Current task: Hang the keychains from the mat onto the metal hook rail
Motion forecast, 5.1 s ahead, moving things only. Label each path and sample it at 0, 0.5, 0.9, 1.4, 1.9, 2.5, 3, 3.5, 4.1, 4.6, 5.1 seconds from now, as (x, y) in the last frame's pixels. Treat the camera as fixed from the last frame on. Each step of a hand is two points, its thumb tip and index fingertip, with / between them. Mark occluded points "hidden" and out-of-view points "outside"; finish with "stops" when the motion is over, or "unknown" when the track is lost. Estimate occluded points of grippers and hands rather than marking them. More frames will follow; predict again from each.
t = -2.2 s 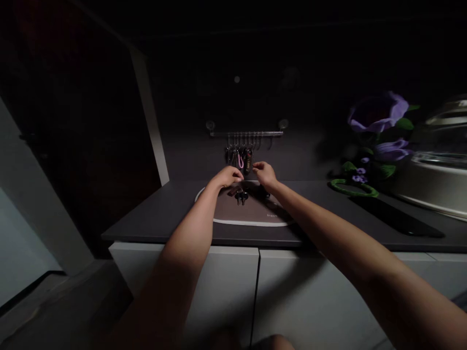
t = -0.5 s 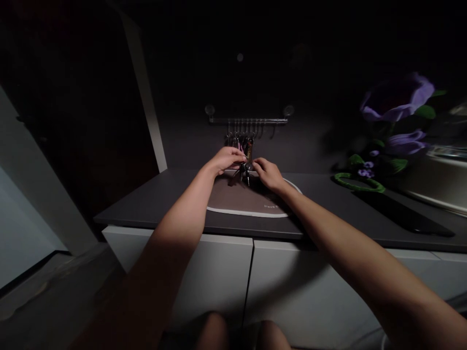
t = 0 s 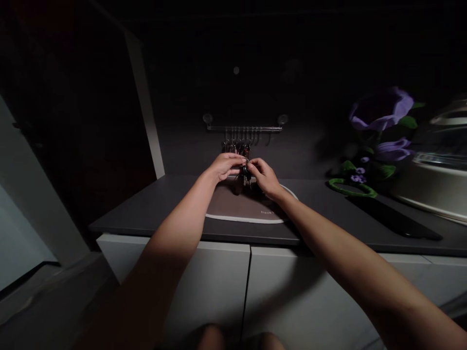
black-headed key bunch: (246, 174) (248, 175) (251, 170) (258, 151) (256, 151) (254, 153) stops
left hand: (246, 161)/(245, 158) (248, 162)/(247, 160) (246, 156)/(246, 158) (242, 168)/(242, 171) (239, 169)/(241, 173) (238, 169)/(240, 172) (237, 170)/(240, 172) (241, 175)/(243, 173) (244, 187)/(245, 184) (241, 184)/(242, 186) (241, 185)/(241, 186)
right hand: (249, 165)/(247, 165) (251, 164)/(249, 167) (255, 161)/(254, 164) (262, 138)/(260, 142) (260, 136)/(258, 138) (258, 142)/(257, 143) (257, 146)/(256, 144) (258, 159)/(256, 154) (256, 181)/(251, 179) (253, 181)/(249, 181) (253, 181)/(248, 181)

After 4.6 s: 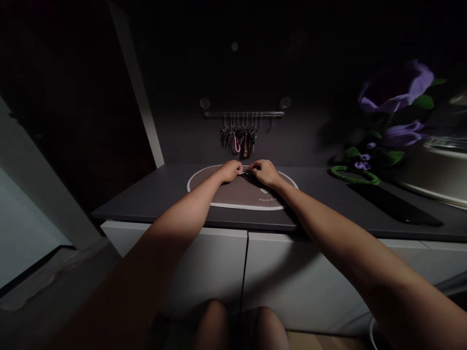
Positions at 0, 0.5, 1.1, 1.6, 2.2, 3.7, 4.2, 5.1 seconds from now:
small silver key bunch: (245, 172) (245, 173) (245, 169) (242, 161) (250, 162) (259, 132) (257, 133) (258, 141)
left hand: (241, 172)/(242, 174) (240, 173)/(241, 174) (240, 159)/(242, 161) (241, 148)/(242, 151) (245, 153)/(245, 153) stops
right hand: (253, 169)/(249, 169) (253, 170)/(248, 169) (251, 170)/(246, 168) (246, 162)/(245, 159) (256, 150)/(256, 152) (264, 117)/(262, 123) (263, 121)/(260, 125) (262, 132)/(260, 134)

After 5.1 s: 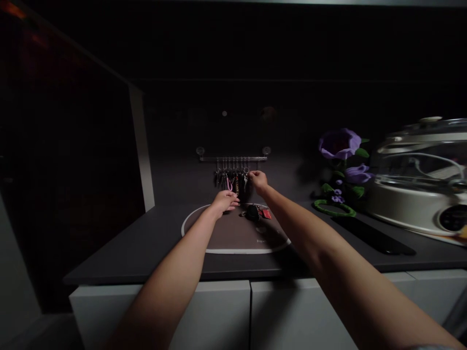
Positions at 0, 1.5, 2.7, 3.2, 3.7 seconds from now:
black number-tag keychain with cord loop: (252, 212) (256, 211) (241, 198) (241, 201) (252, 209)
left hand: (237, 196)/(237, 197) (251, 209)/(254, 208) (228, 187)/(234, 187) (228, 193)/(235, 190) (249, 195)/(250, 193)
right hand: (249, 173)/(247, 174) (259, 202)/(257, 199) (251, 205)/(250, 203) (253, 199)/(254, 199) (255, 196)/(254, 197)

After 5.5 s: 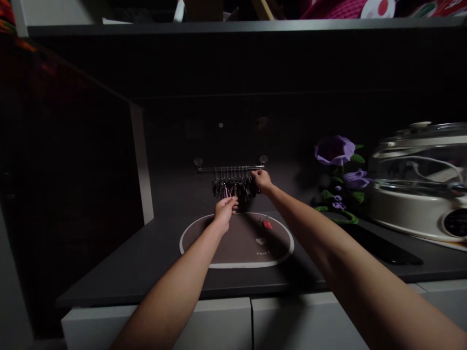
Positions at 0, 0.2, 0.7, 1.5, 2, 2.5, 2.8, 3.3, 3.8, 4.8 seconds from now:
red tag keychain: (267, 224) (267, 224) (267, 224) (267, 224) (265, 225) (264, 225) (262, 223) (265, 215) (266, 192) (259, 184)
left hand: (237, 197)/(237, 198) (236, 197)/(237, 198) (236, 197)/(237, 198) (250, 213)/(249, 212) (251, 224)/(251, 221) (250, 225)/(251, 223) (249, 223)/(249, 221) stops
right hand: (252, 172)/(252, 176) (251, 172)/(250, 176) (252, 177)/(250, 180) (263, 211)/(263, 212) (264, 221)/(262, 221) (260, 219)/(260, 221) (259, 213)/(260, 216) (263, 205)/(264, 207) (264, 183)/(265, 186) (260, 177)/(260, 178)

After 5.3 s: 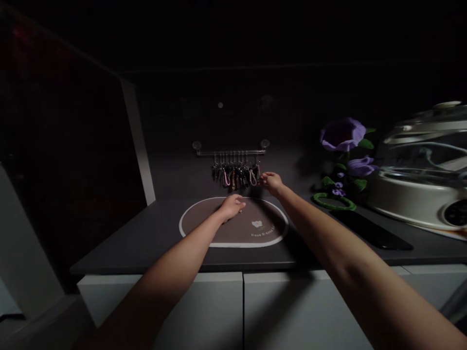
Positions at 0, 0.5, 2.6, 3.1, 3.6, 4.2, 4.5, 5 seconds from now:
black number-tag keychain with cord loop: (251, 176) (251, 176) (243, 164) (242, 168) (249, 213) (245, 217) stops
red tag keychain: (258, 171) (258, 171) hidden hidden (251, 202) (259, 206) stops
pink loop keychain: (227, 178) hidden hidden hidden (214, 209) (203, 217) stops
brown leather keychain: (233, 181) (233, 181) hidden hidden (222, 220) (214, 224) stops
metal key ring with keys: (215, 172) (215, 172) hidden hidden (215, 197) (204, 211) stops
left hand: (245, 204)/(244, 198) (238, 205)/(220, 171) unknown
right hand: (260, 173)/(262, 172) (255, 202)/(270, 174) (258, 152)/(251, 153) (249, 150)/(240, 155) (253, 191)/(252, 192) (250, 203)/(248, 202) (244, 185)/(247, 212) (251, 191)/(252, 218)

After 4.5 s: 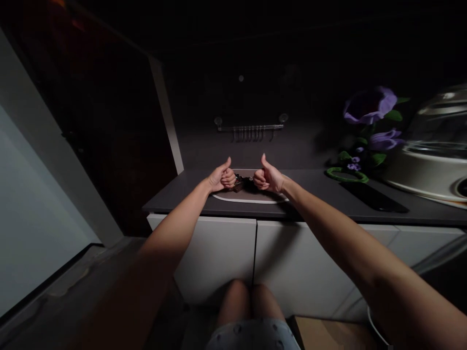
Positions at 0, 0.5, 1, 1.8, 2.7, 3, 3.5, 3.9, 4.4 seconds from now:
left hand: (229, 159)/(224, 175) (221, 163)/(220, 181) (228, 160)/(229, 162) (228, 180)/(231, 176) (226, 171)/(227, 174) (224, 167)/(227, 170) (228, 166)/(229, 169) stops
right hand: (262, 156)/(263, 178) (268, 162)/(267, 183) (240, 159)/(239, 157) (237, 174)/(233, 174) (236, 175)/(232, 174) (232, 174)/(230, 172) (227, 174)/(229, 170) (229, 169)/(229, 169) (232, 166)/(231, 168)

